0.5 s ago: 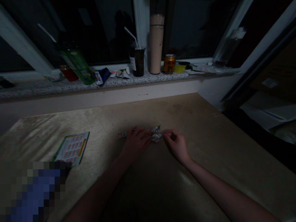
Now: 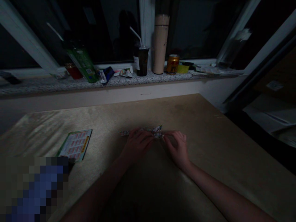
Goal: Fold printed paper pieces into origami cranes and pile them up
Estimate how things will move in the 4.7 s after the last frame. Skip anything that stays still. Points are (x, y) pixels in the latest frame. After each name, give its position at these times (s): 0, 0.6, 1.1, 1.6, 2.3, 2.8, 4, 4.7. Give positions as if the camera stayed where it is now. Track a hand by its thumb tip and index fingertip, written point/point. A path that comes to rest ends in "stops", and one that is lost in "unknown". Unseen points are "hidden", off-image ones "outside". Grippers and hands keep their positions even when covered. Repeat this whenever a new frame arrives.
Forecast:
printed paper sheet with green border: (76, 145) (76, 145) (76, 145) (76, 145) (76, 145) (76, 149) (98, 164) (126, 178)
left hand: (151, 141)/(155, 139) (137, 165)/(142, 159) (113, 176)/(119, 164) (97, 183)/(101, 169) (94, 182)/(86, 164) unknown
right hand: (165, 138)/(164, 137) (148, 165)/(140, 155) (126, 176)/(118, 168) (109, 174)/(102, 169) (92, 169)/(85, 165) (85, 164)/(73, 154) (110, 186)/(100, 171) (137, 206)/(125, 180)

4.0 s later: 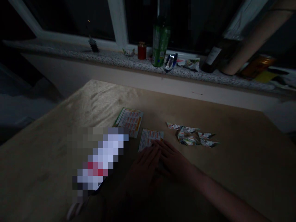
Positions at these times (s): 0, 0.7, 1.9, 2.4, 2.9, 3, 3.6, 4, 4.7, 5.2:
printed paper sheet with green border: (151, 143) (178, 169) (196, 169) (193, 164) (189, 162) (189, 162) (190, 161) (191, 162) (190, 161) (189, 161)
left hand: (160, 176)/(164, 153) (179, 198)/(183, 168) (192, 180)/(199, 163) (206, 211)/(208, 185) (194, 200)/(202, 176) (195, 200)/(202, 175) (183, 179)/(202, 173) (187, 183)/(203, 176) (196, 206)/(199, 174) (194, 200)/(197, 174)
right hand: (157, 168)/(151, 150) (186, 200)/(177, 171) (204, 179)/(199, 172) (198, 161)/(196, 161) (195, 158)/(192, 153) (194, 158)/(192, 153) (195, 157)/(198, 154) (199, 160)/(198, 154) (197, 157)/(196, 155) (196, 157)/(196, 154)

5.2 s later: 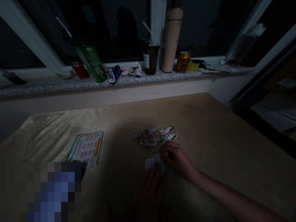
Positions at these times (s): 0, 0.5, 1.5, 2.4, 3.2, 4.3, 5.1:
left hand: (171, 203)/(168, 174) (169, 199)/(168, 174) (172, 205)/(166, 169) (161, 207)/(162, 178) (159, 210)/(155, 179) (166, 214)/(155, 178) (163, 212)/(156, 178)
right hand: (163, 157)/(161, 155) (163, 157)/(161, 155) (176, 203)/(165, 173) (162, 208)/(158, 174) (159, 211)/(154, 179) (171, 199)/(161, 177) (176, 193)/(169, 171)

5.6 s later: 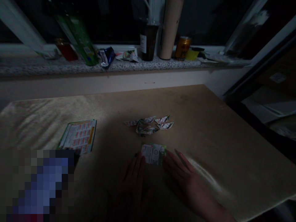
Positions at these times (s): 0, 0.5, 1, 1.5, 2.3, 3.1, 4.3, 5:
printed paper sheet with green border: (154, 154) (150, 161) (151, 162) (151, 161) (150, 154) (148, 152) stops
left hand: (150, 185)/(146, 160) (146, 173)/(142, 153) (145, 165)/(148, 147) (149, 175)/(148, 150) (148, 176)/(147, 151) (145, 183)/(145, 152) (157, 192)/(155, 158) (158, 191)/(154, 157)
right hand: (171, 179)/(161, 164) (163, 199)/(149, 187) (157, 176)/(145, 149) unknown

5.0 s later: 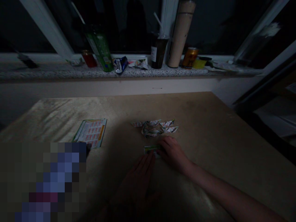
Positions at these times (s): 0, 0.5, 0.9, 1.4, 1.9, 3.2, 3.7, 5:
left hand: (159, 192)/(157, 157) (158, 191)/(155, 158) (159, 191)/(153, 156) (157, 186)/(153, 156) (157, 187)/(153, 156) (151, 181)/(149, 161) (155, 195)/(150, 161) (159, 196)/(154, 161)
right hand: (158, 149)/(156, 146) (157, 150)/(155, 146) (157, 150)/(156, 145) (158, 148)/(158, 145) (158, 148)/(157, 144) (159, 181)/(153, 160) (157, 180)/(151, 161) (167, 168)/(158, 159)

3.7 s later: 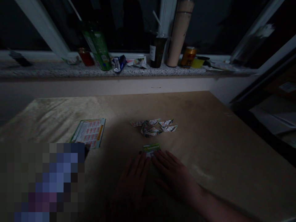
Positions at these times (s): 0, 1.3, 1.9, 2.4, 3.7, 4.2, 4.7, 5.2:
left hand: (156, 194)/(150, 160) (160, 194)/(155, 160) (154, 192)/(150, 160) (153, 195)/(148, 157) (147, 161)/(151, 148) (146, 165)/(151, 152) (146, 161)/(153, 155) (150, 173)/(154, 154)
right hand: (157, 179)/(151, 160) (167, 167)/(158, 158) (167, 166)/(159, 159) (160, 179)/(151, 159) (156, 159)/(150, 150) (157, 160)/(151, 152) (165, 163)/(160, 156) (164, 165)/(155, 156)

